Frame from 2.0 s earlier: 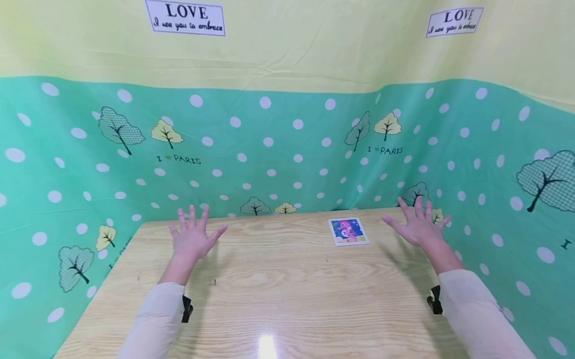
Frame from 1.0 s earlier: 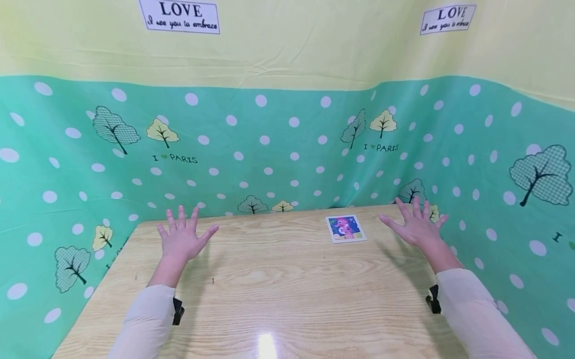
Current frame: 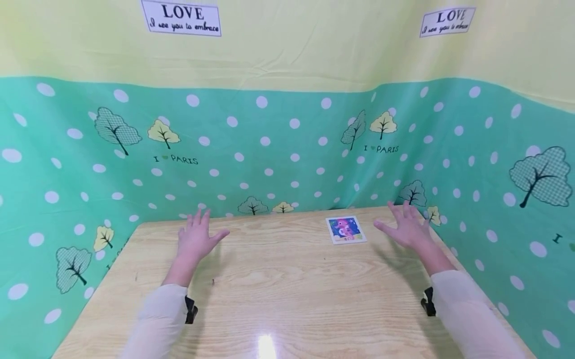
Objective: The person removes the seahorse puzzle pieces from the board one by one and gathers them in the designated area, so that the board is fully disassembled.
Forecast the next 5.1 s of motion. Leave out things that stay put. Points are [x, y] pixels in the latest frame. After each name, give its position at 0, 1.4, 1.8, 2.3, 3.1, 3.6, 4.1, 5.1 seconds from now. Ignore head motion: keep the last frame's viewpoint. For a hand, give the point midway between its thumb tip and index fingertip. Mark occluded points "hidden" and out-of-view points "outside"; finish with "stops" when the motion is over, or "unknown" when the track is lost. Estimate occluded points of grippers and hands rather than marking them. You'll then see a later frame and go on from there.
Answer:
seahorse puzzle board: [345, 229] [345, 229] [346, 229] [345, 229] [340, 232] [336, 235] [332, 239] [316, 251]
blue puzzle piece: [351, 221] [351, 221] [352, 221] [351, 221] [347, 225] [343, 227] [338, 230] [323, 241]
left hand: [214, 220] [318, 235] [333, 240] [336, 245] [330, 247] [325, 250] [320, 253] [302, 266]
right hand: [383, 213] [358, 233] [356, 235] [354, 237] [349, 244] [345, 247] [341, 251] [324, 263]

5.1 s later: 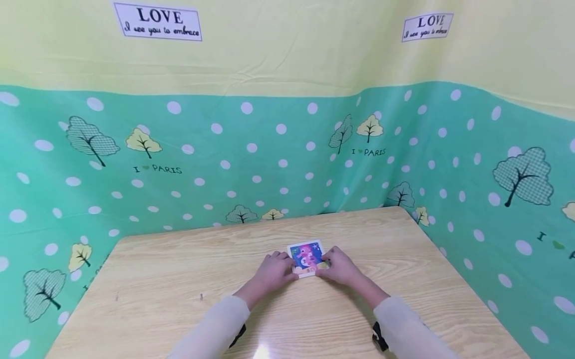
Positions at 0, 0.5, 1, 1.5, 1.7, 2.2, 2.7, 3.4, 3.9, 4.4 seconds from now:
seahorse puzzle board: [307, 258] [300, 264] [295, 266] stops
blue puzzle piece: [314, 247] [307, 252] [303, 253] stops
left hand: [294, 274] [286, 279] [280, 283] [276, 285] [275, 285] [276, 284] [286, 280] [288, 278] [288, 277] [283, 277]
right hand: [316, 269] [309, 274] [304, 279] [300, 280] [299, 280] [299, 280] [299, 280] [300, 271] [301, 260] [299, 258]

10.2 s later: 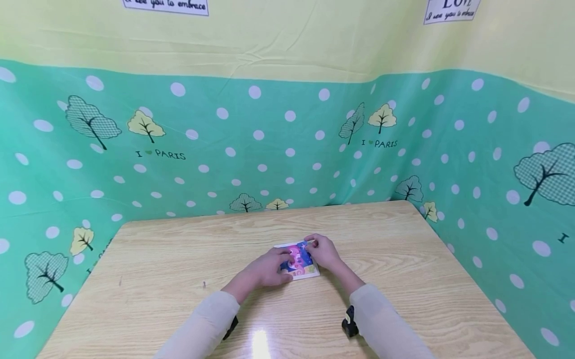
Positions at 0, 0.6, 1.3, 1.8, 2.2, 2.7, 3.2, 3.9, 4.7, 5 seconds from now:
blue puzzle piece: [304, 245] [303, 246] [305, 244] [309, 244] [315, 243] [321, 241] [329, 240] [341, 239] [351, 237] [353, 237]
right hand: [302, 245] [302, 245] [306, 243] [309, 242] [314, 241] [322, 239] [329, 237] [343, 236] [353, 234] [355, 233]

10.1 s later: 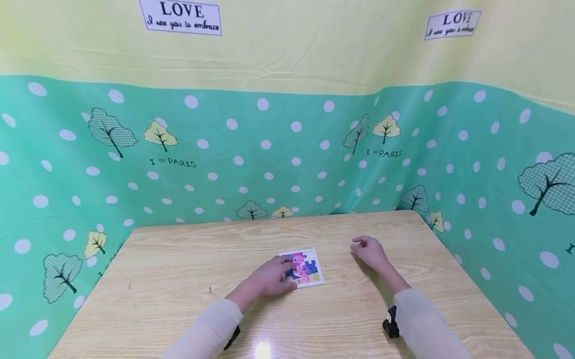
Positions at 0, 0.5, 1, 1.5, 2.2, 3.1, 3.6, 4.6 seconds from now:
right hand: [351, 245] [333, 249] [322, 253] [313, 254] [304, 256] [299, 257] stops

